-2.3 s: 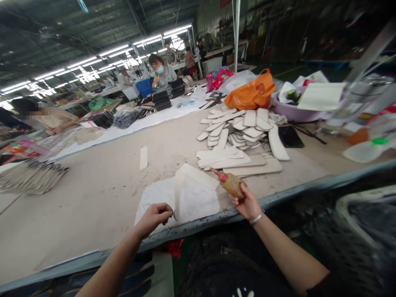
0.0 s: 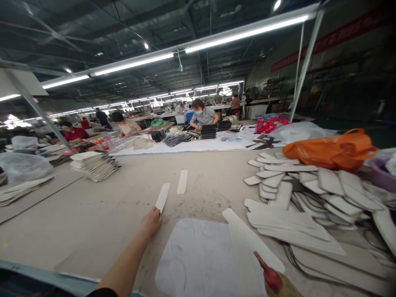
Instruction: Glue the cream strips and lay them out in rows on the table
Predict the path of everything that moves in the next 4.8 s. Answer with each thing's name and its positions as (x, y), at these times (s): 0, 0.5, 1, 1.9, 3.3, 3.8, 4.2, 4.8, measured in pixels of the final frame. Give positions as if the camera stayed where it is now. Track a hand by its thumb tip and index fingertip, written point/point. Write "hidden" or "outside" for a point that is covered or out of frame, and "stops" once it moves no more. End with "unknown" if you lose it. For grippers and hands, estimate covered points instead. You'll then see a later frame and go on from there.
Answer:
glue squeeze bottle with red nozzle: (282, 285) (265, 268) (286, 295) outside outside outside (297, 278) (309, 292)
cream strip: (163, 197) (164, 191) (165, 185) stops
cream strip: (244, 264) (244, 264) (244, 264) (252, 278) (235, 286) (236, 288) (239, 286) (240, 283)
right hand: (268, 259)/(260, 244) (262, 252)/(253, 236) (295, 290)/(277, 272) outside outside outside/(284, 288) (296, 283)/(307, 270) outside/(321, 286)

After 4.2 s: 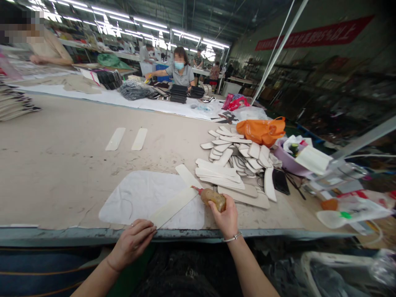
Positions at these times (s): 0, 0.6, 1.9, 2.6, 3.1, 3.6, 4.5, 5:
glue squeeze bottle with red nozzle: (213, 200) (216, 205) (231, 216) (184, 243) (202, 235) (188, 239) (216, 215) (200, 230)
cream strip: (173, 207) (176, 205) (167, 208) (170, 208) (171, 210) (175, 207) (183, 209) (185, 208)
right hand: (211, 202)/(220, 195) (215, 209)/(224, 201) (227, 225)/(245, 212) (187, 254)/(190, 236) (204, 244)/(209, 230) (192, 248)/(195, 232) (224, 225)/(221, 214) (211, 240)/(205, 229)

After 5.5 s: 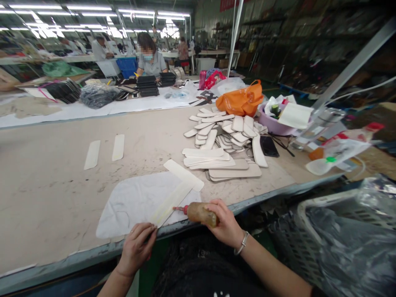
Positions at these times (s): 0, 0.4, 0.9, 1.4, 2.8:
glue squeeze bottle with red nozzle: (202, 214) (208, 202) (210, 200) (211, 190) (218, 188)
right hand: (207, 220)/(207, 207) (210, 209)/(215, 197) (211, 205)/(217, 194) (211, 196)/(217, 185) (221, 190)/(227, 183)

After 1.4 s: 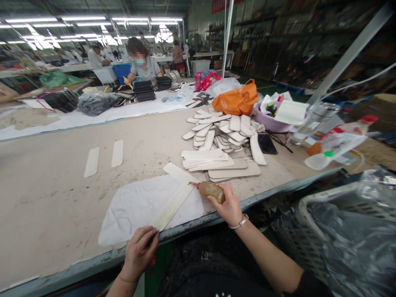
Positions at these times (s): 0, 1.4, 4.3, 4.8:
glue squeeze bottle with red nozzle: (210, 191) (218, 189) hidden hidden
cream strip: (172, 206) (176, 205) (132, 147) (126, 146)
left hand: (157, 235)/(158, 232) (158, 234)/(156, 233) (136, 161)/(135, 162) (130, 157)/(131, 160)
right hand: (211, 197)/(217, 186) (220, 191)/(226, 183) unknown

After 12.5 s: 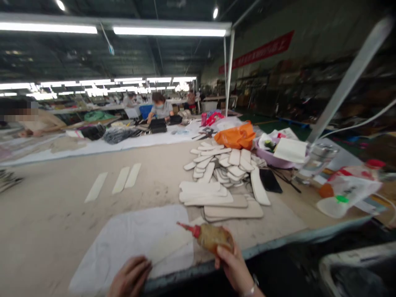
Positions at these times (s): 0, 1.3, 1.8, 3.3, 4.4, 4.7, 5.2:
glue squeeze bottle with red nozzle: (214, 239) (174, 267) (201, 246) (180, 274) (196, 258) (220, 239) (218, 235)
right hand: (220, 246)/(221, 231) (175, 279)/(181, 256) (200, 255)/(208, 239) (181, 288)/(188, 261) (196, 269)/(202, 247) (219, 245)/(226, 231) (221, 243)/(224, 227)

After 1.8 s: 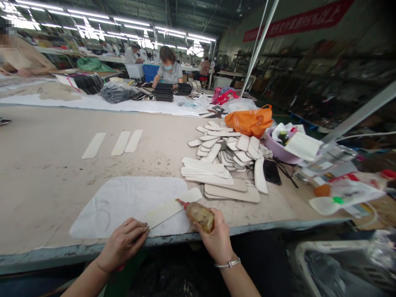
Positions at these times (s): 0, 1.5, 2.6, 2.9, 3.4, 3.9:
glue squeeze bottle with red nozzle: (200, 215) (179, 235) (195, 224) (219, 212) (218, 208) (211, 220)
right hand: (199, 222)/(208, 210) (179, 245)/(188, 225) (194, 233)/(202, 216) (218, 217)/(227, 207) (219, 215)/(225, 203) (208, 228)/(218, 214)

